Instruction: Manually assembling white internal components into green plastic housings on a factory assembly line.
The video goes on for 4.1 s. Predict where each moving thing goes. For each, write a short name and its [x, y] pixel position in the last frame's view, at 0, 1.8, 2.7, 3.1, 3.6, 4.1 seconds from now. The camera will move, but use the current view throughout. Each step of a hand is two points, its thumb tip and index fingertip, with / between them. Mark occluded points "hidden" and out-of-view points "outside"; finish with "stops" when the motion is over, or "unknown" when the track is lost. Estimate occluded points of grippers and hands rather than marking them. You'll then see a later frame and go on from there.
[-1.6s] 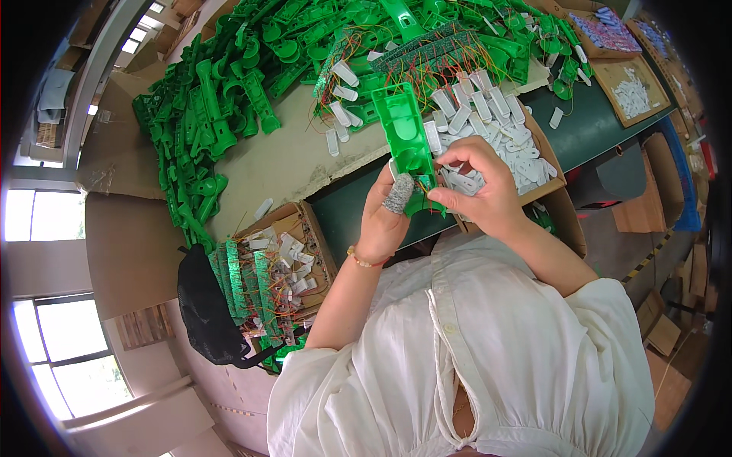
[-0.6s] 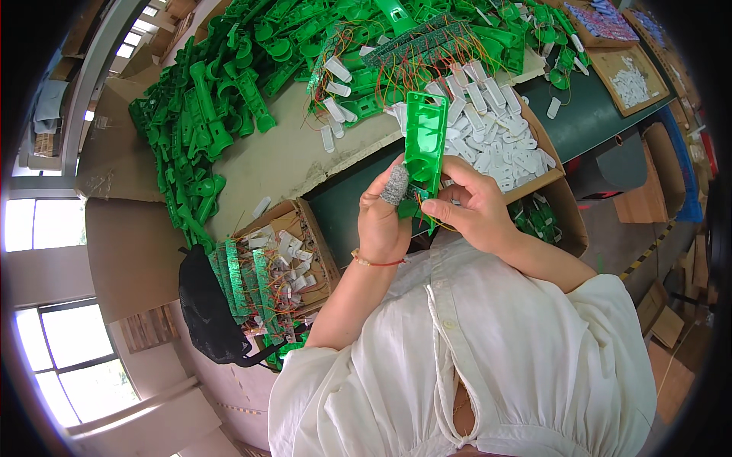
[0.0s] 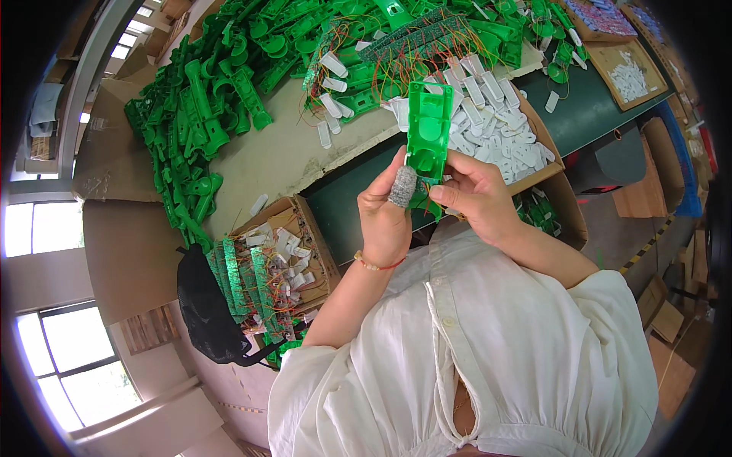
green housing with wired board and white switch: [428, 146] [430, 148] [447, 143] [475, 143] [535, 133] hidden
left hand: [410, 179]/[406, 146] [421, 196]/[407, 154] [367, 186]/[371, 167] [248, 183]/[246, 166] [223, 176]/[220, 156] [190, 136]/[168, 141]
right hand: [434, 189]/[423, 154] [434, 185]/[426, 157] [458, 145]/[424, 146] [483, 143]/[444, 147] [545, 136]/[518, 151] [570, 113]/[551, 120]

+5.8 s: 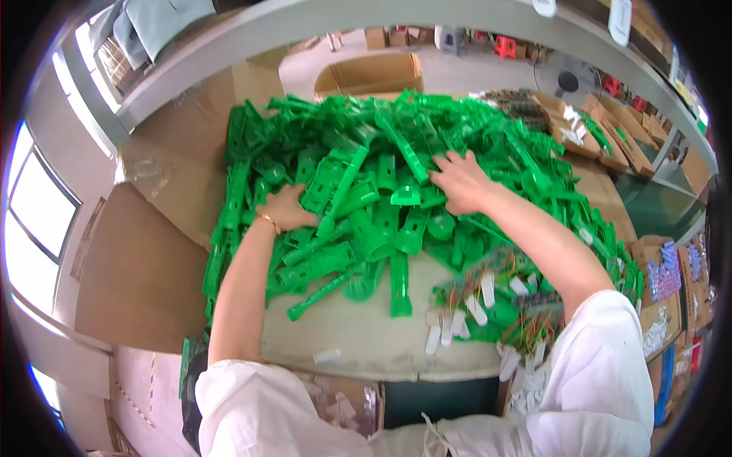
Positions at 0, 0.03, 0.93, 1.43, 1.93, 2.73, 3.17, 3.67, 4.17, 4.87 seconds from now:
heap of green plastic housings: [372, 200] [370, 207] [355, 267] stops
green plastic housing shell: hidden hidden [445, 348] [469, 397] [127, 431] hidden hidden hidden hidden hidden
green plastic housing shell: hidden hidden hidden hidden [437, 274] [428, 301] [456, 352] [474, 350] [457, 333] [398, 306]
green plastic housing shell: hidden hidden hidden hidden hidden [385, 276] [385, 276] [372, 284] [140, 438] hidden
left hand: [320, 223]/[303, 185] [319, 229]/[302, 189] [460, 388]/[459, 343] [469, 432]/[478, 390] [137, 430]/[136, 425] [201, 438]/[194, 434] [336, 367]/[304, 327] [391, 314]/[356, 282] [139, 425]/[127, 423] [174, 428]/[160, 425]
right hand: [454, 195]/[435, 172] [454, 199]/[436, 177] [437, 352]/[436, 336] [459, 409]/[467, 385] [454, 361]/[455, 336] [429, 315]/[429, 299] [467, 356]/[441, 339] [481, 361]/[468, 347] [459, 319]/[475, 284] [424, 327]/[414, 305]

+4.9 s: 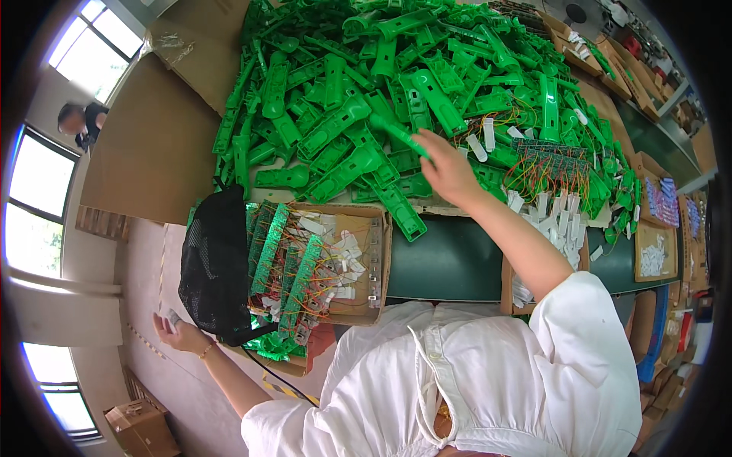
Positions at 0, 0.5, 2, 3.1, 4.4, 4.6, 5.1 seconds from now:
green plastic housing shell: [403, 137] [442, 172] [461, 225] [472, 237] [488, 237] stops
green plastic housing shell: [397, 207] [397, 207] [332, 200] [358, 216] [189, 286] [147, 359] hidden
green plastic housing shell: hidden hidden [416, 162] [432, 164] [456, 160] [461, 151] [455, 157]
left hand: [170, 310]/[157, 311] [363, 214]/[327, 150] [303, 184]/[342, 170] [361, 215]/[372, 189] [179, 295]/[177, 267] [140, 355]/[141, 343] [204, 344]/[202, 342]
right hand: [428, 160]/[418, 135] [500, 163]/[477, 154] [442, 184]/[436, 166] [474, 179]/[446, 169] [493, 178]/[469, 169] [490, 169]/[475, 160] [487, 173]/[472, 165]

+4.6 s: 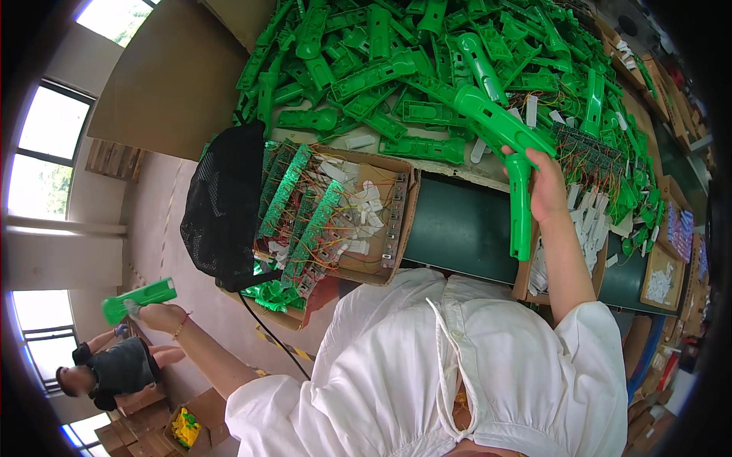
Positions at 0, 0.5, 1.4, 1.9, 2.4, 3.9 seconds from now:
green plastic housing shell: [519, 207] [515, 209] [516, 222] [513, 220] [492, 159] hidden
green plastic housing shell: [503, 121] [496, 126] [493, 144] [491, 142] [483, 93] hidden
green plastic housing shell: hidden hidden [374, 71] [389, 127] [407, 156] hidden
left hand: [132, 296]/[135, 284] [200, 287]/[198, 285] [366, 94]/[358, 58] [419, 128]/[410, 116] [366, 118]/[426, 132] [208, 299]/[203, 299]
right hand: [530, 146]/[515, 134] [527, 149]/[511, 138] [519, 169]/[506, 157] [519, 164]/[504, 153] [515, 116]/[525, 98] [395, 113]/[382, 85]

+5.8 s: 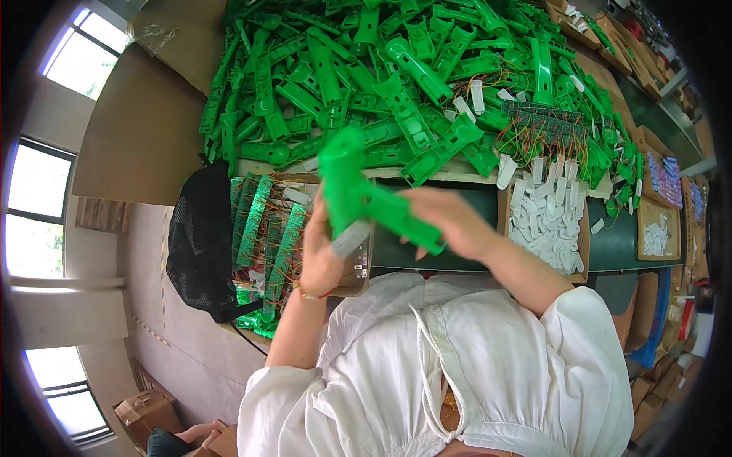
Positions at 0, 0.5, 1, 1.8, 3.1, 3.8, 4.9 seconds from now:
green plastic housing shell: [343, 183] [134, 378] hidden hidden hidden hidden hidden
green plastic housing shell: [398, 217] [168, 349] hidden hidden hidden hidden hidden
green plastic housing shell: hidden hidden hidden [412, 136] [498, 210] [466, 206] [440, 190]
left hand: [364, 222]/[350, 193] [150, 359]/[147, 364] [234, 322]/[241, 323] [263, 217]/[245, 179] [481, 252]/[469, 197] [466, 229]/[468, 213] [444, 203]/[453, 193]
right hand: [423, 192]/[399, 189] [374, 150]/[340, 124] [384, 124]/[347, 121] [442, 81]/[430, 50] [552, 167]/[531, 141] [530, 229]/[536, 223] [542, 134]/[545, 119]

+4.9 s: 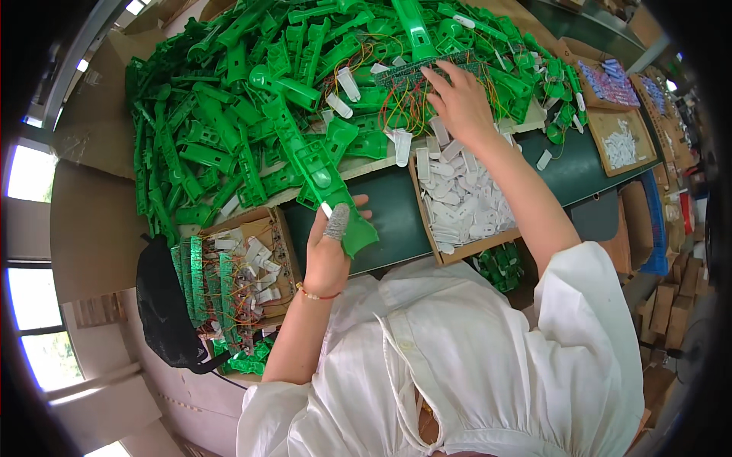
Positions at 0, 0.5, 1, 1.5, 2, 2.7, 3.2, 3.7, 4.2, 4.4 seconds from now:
green plastic housing shell: [332, 194] [323, 182] [315, 184] [331, 174] [337, 175] [343, 181] [342, 180] [311, 162] [400, 187] [402, 197]
small white plastic switch piece: [327, 210] [315, 209] [318, 232] [322, 221] [327, 210] [332, 200] [330, 200] [306, 192] [371, 223] [369, 230]
strip of wired circuit boards: [421, 71] [426, 67] [387, 201] [374, 224] [375, 221] [459, 202] [463, 209] [475, 193] [486, 178] [486, 178]
small circuit board with wires and white tab: hidden hidden hidden [350, 221] [344, 218] [356, 218] [358, 219] [336, 202] [386, 231] [386, 238]
left hand: [338, 205]/[349, 190] [345, 204]/[344, 183] [365, 215]/[344, 189] [295, 175]/[344, 172] [301, 188]/[346, 170] [347, 209]/[352, 184] [349, 210]/[348, 183] [330, 191]/[330, 174] [376, 244]/[374, 193] [369, 244]/[370, 197]
right hand: [433, 90]/[430, 72] [460, 57]/[465, 53] [412, 205]/[403, 190] [398, 225]/[391, 203] [393, 226]/[385, 212] [388, 221]/[374, 202] [387, 219]/[372, 200] [460, 173]/[454, 148] [394, 231]/[386, 209] [392, 235]/[385, 211]

